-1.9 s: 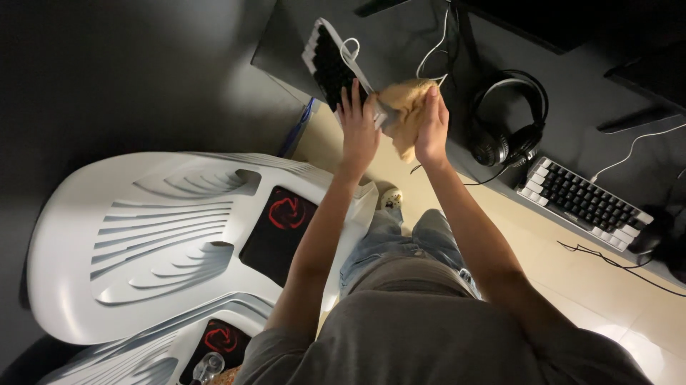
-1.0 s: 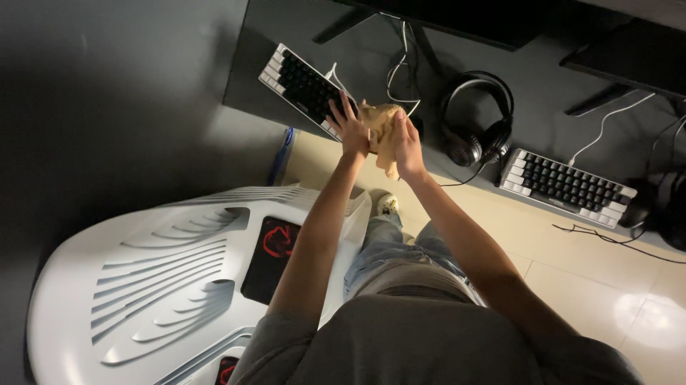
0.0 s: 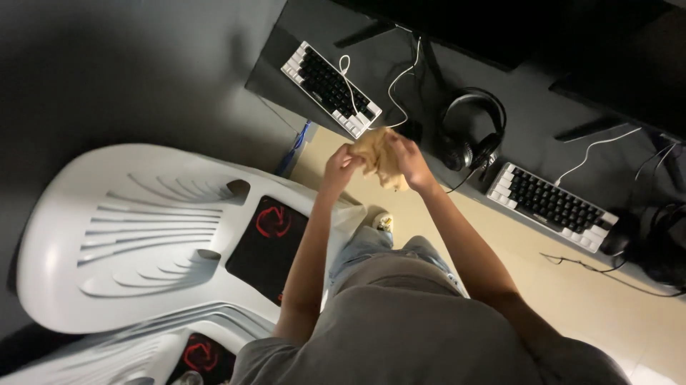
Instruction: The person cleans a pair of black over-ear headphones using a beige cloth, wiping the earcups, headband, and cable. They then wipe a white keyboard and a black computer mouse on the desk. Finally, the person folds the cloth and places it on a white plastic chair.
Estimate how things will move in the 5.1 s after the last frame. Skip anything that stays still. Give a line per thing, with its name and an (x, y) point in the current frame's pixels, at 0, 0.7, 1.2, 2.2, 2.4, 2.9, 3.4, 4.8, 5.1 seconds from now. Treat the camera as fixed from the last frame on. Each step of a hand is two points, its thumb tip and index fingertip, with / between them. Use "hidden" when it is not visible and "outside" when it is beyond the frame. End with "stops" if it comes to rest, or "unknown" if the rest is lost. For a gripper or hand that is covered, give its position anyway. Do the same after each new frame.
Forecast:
beige cloth: (377, 156) (382, 270) (349, 349) outside outside outside outside outside outside
orange fluffy duster: hidden outside outside outside outside outside outside (240, 288) (240, 288)
left hand: (360, 158)/(359, 153) (359, 262)/(357, 248) (310, 364)/(307, 354) outside outside outside outside outside outside
right hand: (394, 137)/(383, 136) (395, 276)/(398, 252) (370, 336)/(384, 328) outside outside outside outside (209, 383)/(205, 370) outside

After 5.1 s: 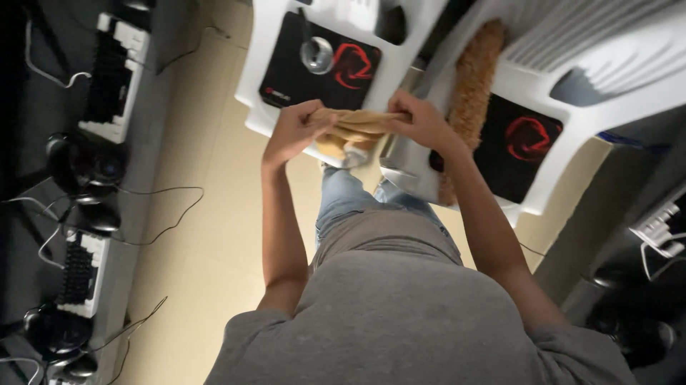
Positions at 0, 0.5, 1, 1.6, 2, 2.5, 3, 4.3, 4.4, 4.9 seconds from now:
beige cloth: (349, 130) (291, 107) (259, 80) (241, 79) (249, 77) (238, 71) (258, 74) (293, 112) (297, 114) (343, 92)
left hand: (335, 119)/(324, 127) (227, 82)/(232, 92) (230, 70)/(236, 67) (218, 72)/(231, 63) (198, 58)/(198, 43) (197, 46)/(200, 31) (218, 90)/(214, 79) (268, 120)/(270, 115) (268, 114)/(269, 109) (309, 97)/(311, 89)
right hand: (389, 123)/(392, 112) (307, 88)/(317, 87) (246, 68)/(248, 45) (232, 70)/(209, 37) (269, 79)/(273, 69) (239, 94)/(242, 86) (279, 95)/(271, 76) (317, 119)/(316, 120) (323, 112)/(321, 113) (370, 98)/(379, 92)

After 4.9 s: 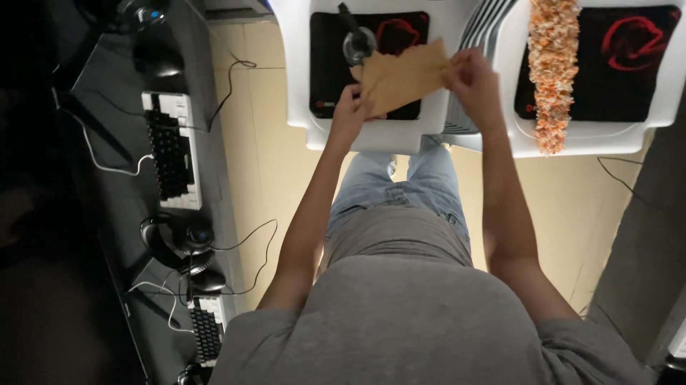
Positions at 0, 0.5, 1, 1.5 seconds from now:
orange fluffy duster: (553, 66) (553, 66) (546, 42) (622, 19)
left hand: (371, 99)/(367, 89) (419, 124)/(416, 119) (541, 128)/(538, 121) (503, 127)/(496, 113)
right hand: (445, 74)/(454, 65) (479, 118)/(485, 95) (536, 111)/(560, 93) (498, 141)/(497, 120)

